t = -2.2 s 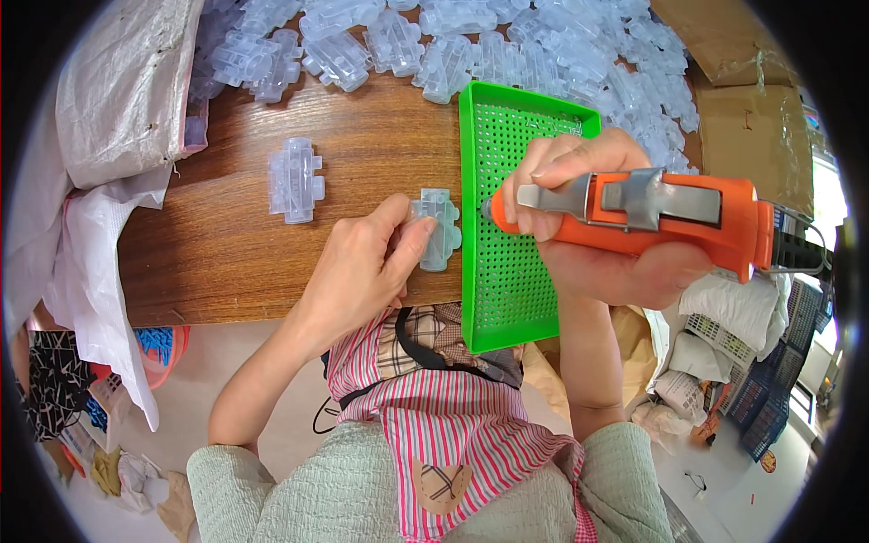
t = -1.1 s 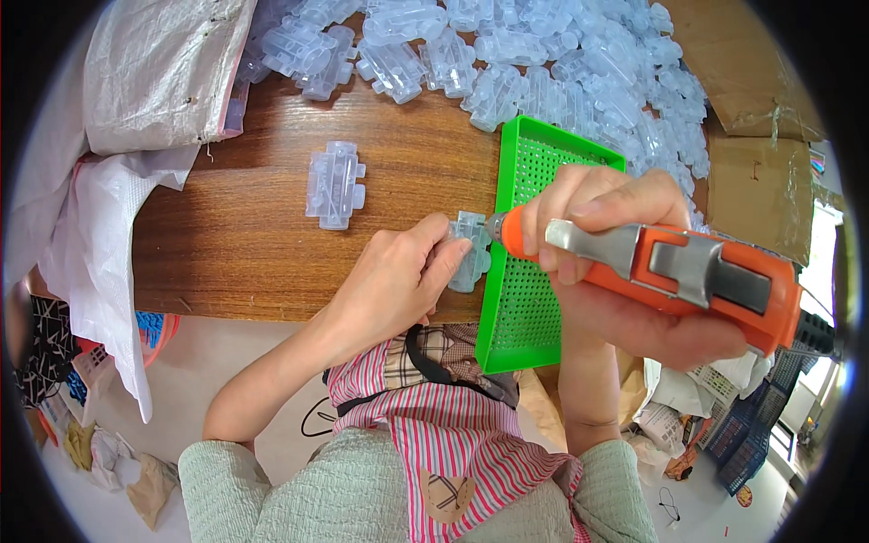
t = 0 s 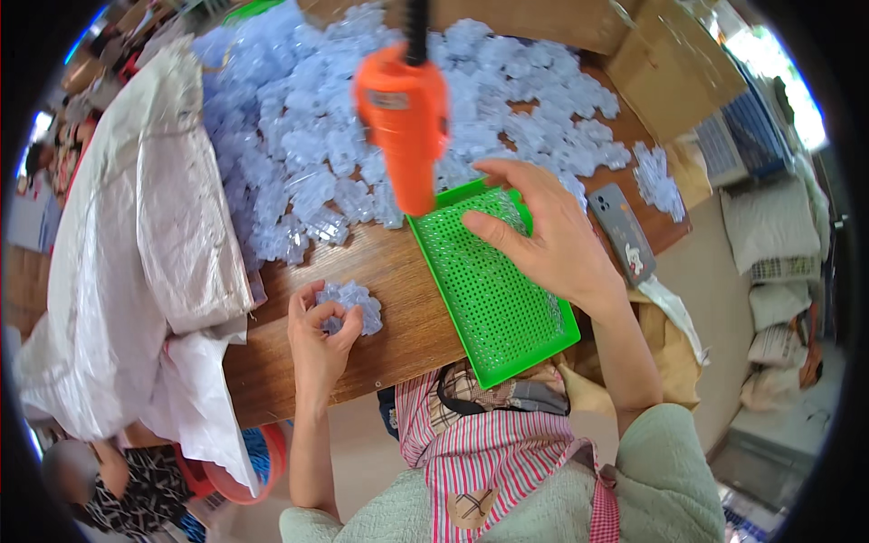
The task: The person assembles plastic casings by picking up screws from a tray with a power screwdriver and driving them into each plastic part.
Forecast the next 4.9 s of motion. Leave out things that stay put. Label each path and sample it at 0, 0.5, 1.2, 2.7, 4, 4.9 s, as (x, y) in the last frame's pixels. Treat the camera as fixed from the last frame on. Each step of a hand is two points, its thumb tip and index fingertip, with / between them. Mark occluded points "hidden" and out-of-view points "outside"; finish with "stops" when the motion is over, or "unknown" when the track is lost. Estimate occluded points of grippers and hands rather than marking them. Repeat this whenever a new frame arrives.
orange power screwdriver: (405, 125) (405, 125) (405, 125) (405, 125) (385, 152) (456, 268)
green perforated screw tray: (492, 278) (476, 274) (478, 273) (470, 253) stops
clear plastic casing: (334, 307) (334, 301) (362, 307) hidden hidden hidden
clear plastic casing: (361, 311) (376, 292) (372, 317) hidden hidden hidden
left hand: (356, 311)/(344, 318) (312, 294)/(320, 288) (357, 308)/(353, 324) (407, 257)/(378, 256) (346, 264)/(317, 248) (385, 335)/(375, 275)
right hand: (472, 223)/(488, 166) (533, 250)/(541, 257) (559, 314)/(566, 305) unknown

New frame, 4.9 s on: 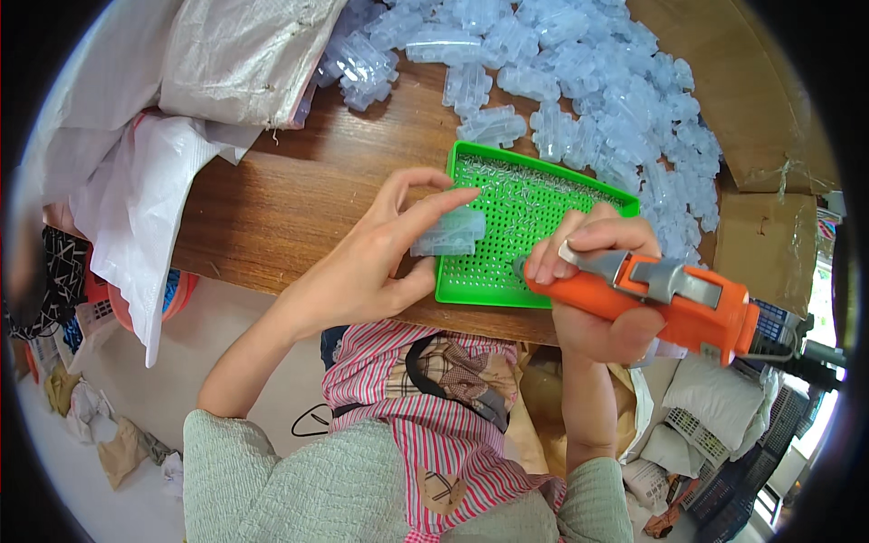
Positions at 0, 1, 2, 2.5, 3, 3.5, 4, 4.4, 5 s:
orange power screwdriver: (645, 292) (659, 349) (688, 363) (678, 381) (678, 387) (673, 405) (712, 324) (684, 270) (634, 269)
clear plastic casing: (448, 232) (444, 241) (460, 257) (473, 254) (469, 253) (476, 265) (377, 188) (412, 147) (412, 147)
clear plastic casing: (364, 71) (364, 71) (364, 71) (364, 71) (364, 71) (364, 71) (364, 71) (364, 71) (394, 152)
left hand: (426, 262)/(475, 194) (444, 265)/(447, 217) (450, 289)/(444, 221) (461, 287)/(458, 219) (460, 287)/(451, 226) (462, 296)/(474, 232) (369, 224)/(380, 160) (318, 81)/(364, 40) (419, 169)/(414, 132)
right hand: (655, 331)/(571, 232) (717, 527)/(657, 304) (730, 497)/(741, 351) (694, 524)/(683, 374) (695, 523)/(668, 359) (652, 483)/(623, 388) (765, 421)/(690, 295) (737, 317)/(635, 213) (659, 304)/(558, 217)

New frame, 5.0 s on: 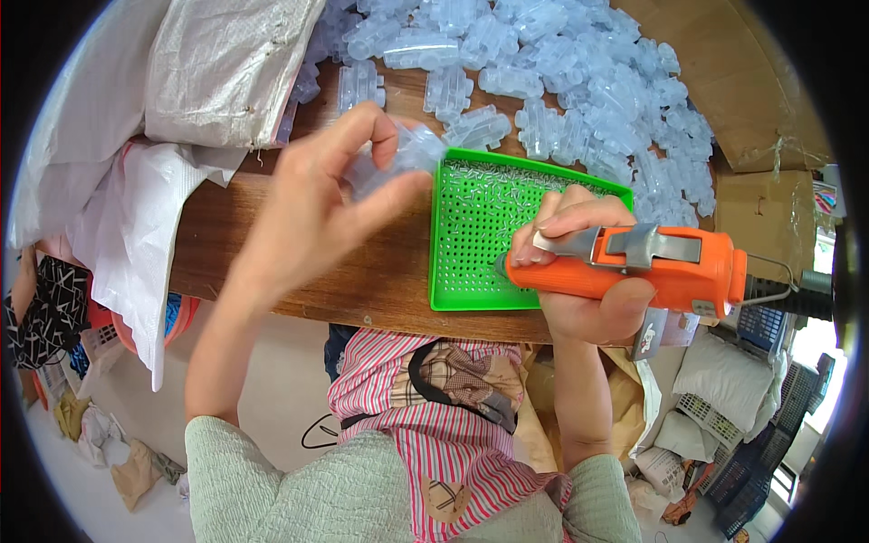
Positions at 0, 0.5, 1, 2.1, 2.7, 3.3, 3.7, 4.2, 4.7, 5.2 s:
orange power screwdriver: (627, 265) (607, 277) (648, 372) (692, 337) (646, 274) (615, 281) (680, 370) (658, 370) (668, 399) (698, 288)
clear plastic casing: (373, 166) (430, 277) (428, 279) (360, 218) (302, 208) stops
clear plastic casing: (360, 87) (360, 87) (360, 87) (360, 87) (365, 87) (429, 218) (440, 250) (452, 269) (440, 333) (403, 280)
left hand: (401, 179)/(393, 142) (414, 252)/(450, 223) (427, 260)/(455, 226) (376, 236)/(379, 191) (371, 94)/(330, 108) (429, 213)/(437, 155) (414, 204)/(459, 194) (446, 218)/(486, 213) (469, 276)/(475, 310) (424, 173)/(423, 133)
right hand: (653, 301)/(545, 218) (628, 323)/(533, 239) (692, 434)/(665, 356) (752, 450)/(669, 332) (692, 338)/(576, 219) (636, 333)/(541, 241) (728, 493)/(702, 350) (702, 489)/(641, 352) (692, 466)/(627, 390) (738, 345)/(645, 235)

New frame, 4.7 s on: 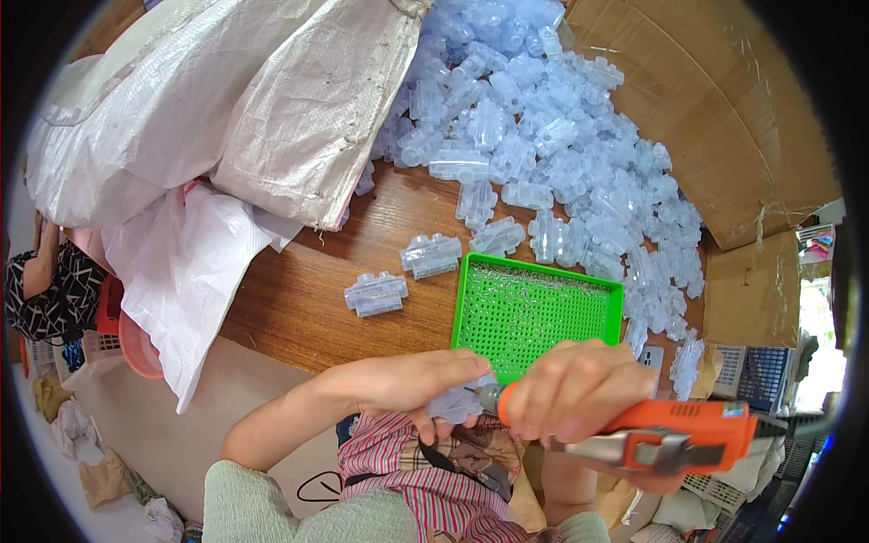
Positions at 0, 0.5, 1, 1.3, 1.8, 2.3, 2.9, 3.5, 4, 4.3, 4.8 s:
orange power screwdriver: (627, 428) (659, 357) (616, 353) (612, 344) (637, 383) (660, 427) (658, 437) (638, 440) (660, 444) (664, 372) (641, 341)
clear plastic casing: (459, 399) (434, 354) (409, 308) stops
clear plastic casing: (477, 202) (477, 202) (484, 230) (488, 250) (459, 317) (472, 336) (494, 353) (497, 367) (472, 367) (377, 249) hidden
clear plastic casing: (497, 238) (497, 238) (497, 238) (497, 238) (497, 238) (497, 238) (497, 238) (497, 238) (497, 238) (497, 238) (491, 220)
left hand: (484, 356)/(485, 385) (453, 271)/(456, 239) (515, 233)/(512, 188) (471, 217)/(499, 217) (434, 271)/(477, 278) (447, 290)/(495, 287) (501, 390)/(511, 316) (499, 405)/(517, 330) (444, 405)/(473, 344) (380, 284)/(401, 236) (479, 221)/(463, 205)
right hand: (653, 473)/(598, 424) (695, 393)/(620, 323) (638, 378)/(571, 317) (633, 365)/(568, 308) (691, 433)/(625, 347) (701, 518)/(686, 415) (694, 529)/(677, 430) (657, 503)/(617, 430) (679, 503)/(611, 456) (684, 414)/(618, 338) (659, 368)/(591, 306)

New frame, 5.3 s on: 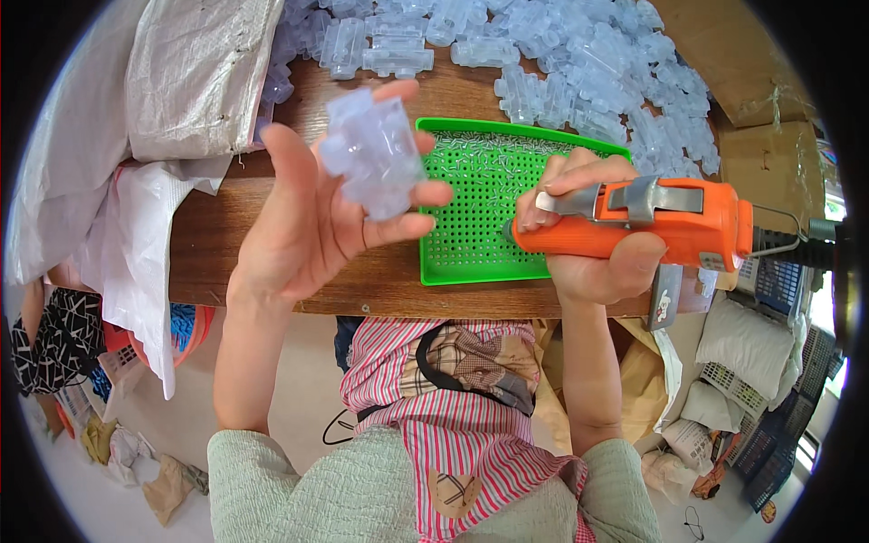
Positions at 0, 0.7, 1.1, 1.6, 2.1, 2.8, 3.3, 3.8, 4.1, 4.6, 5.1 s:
orange power screwdriver: (631, 221) (689, 300) (695, 362) (689, 405) (728, 294) (653, 209) (640, 201) (712, 273) (729, 327) (705, 381) (724, 347)
clear plastic casing: (372, 152) (421, 230) (451, 251) (445, 305) (413, 246) (372, 172) stops
clear plastic casing: (344, 46) (344, 46) (344, 46) (344, 46) (344, 46) (339, 56) (347, 178) (420, 199) (454, 216) (469, 258) (457, 267)
left hand: (276, 117)/(394, 86) (412, 224)/(443, 176) (435, 248)/(468, 200) (464, 281)/(497, 285) (399, 188)/(395, 131) (340, 72)/(321, 30) (307, 125)/(384, 134) (371, 169)/(442, 167) (458, 245)/(452, 194) (474, 287)/(486, 240) (463, 297)/(470, 250)
right hand: (676, 254)/(552, 177) (760, 417)/(676, 240) (725, 458)/(696, 354) (654, 435)/(604, 414) (777, 383)/(681, 235) (686, 240)/(571, 166) (673, 223)/(565, 163) (765, 364)/(679, 204) (775, 438)/(746, 283) (707, 524)/(708, 368) (764, 469)/(720, 292)

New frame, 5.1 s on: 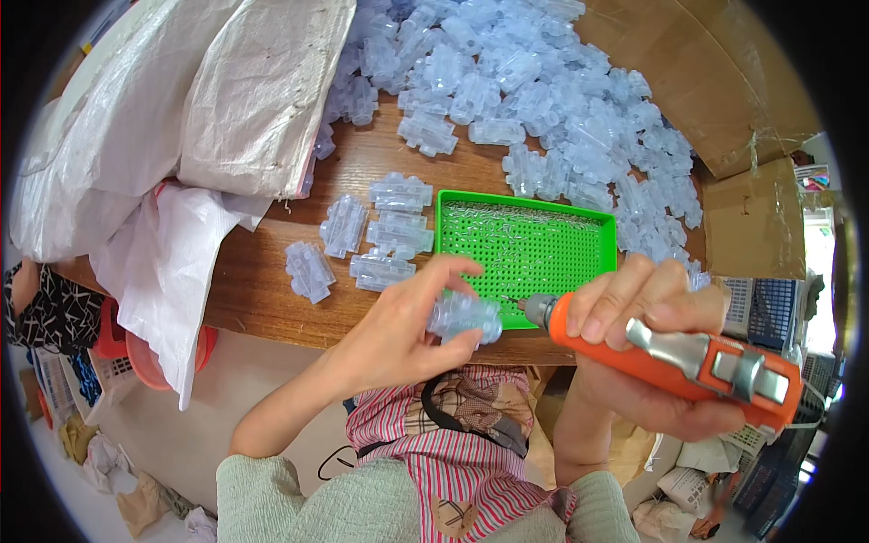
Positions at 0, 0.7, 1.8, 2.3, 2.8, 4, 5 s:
orange power screwdriver: (672, 353) (641, 277) (660, 385) (647, 399) (684, 318) (602, 294) (639, 373)
clear plastic casing: (464, 316) (483, 325) (487, 322) (477, 357) hidden (358, 217) (358, 217)
clear plastic casing: (428, 133) (428, 133) (428, 133) (428, 133) (428, 133) (428, 270) (468, 323)
left hand: (469, 340)/(476, 302) (485, 344)/(498, 296) (488, 335)/(493, 304) (476, 370)/(498, 338) (374, 239)/(377, 211) (430, 293)/(424, 230) (459, 357)/(464, 279)
right hand: (733, 449)/(659, 312) (661, 295)/(592, 241) (646, 418)/(649, 370) (618, 418)/(595, 390) (735, 366)/(645, 284) (626, 330)/(541, 263) (661, 427)/(615, 356)

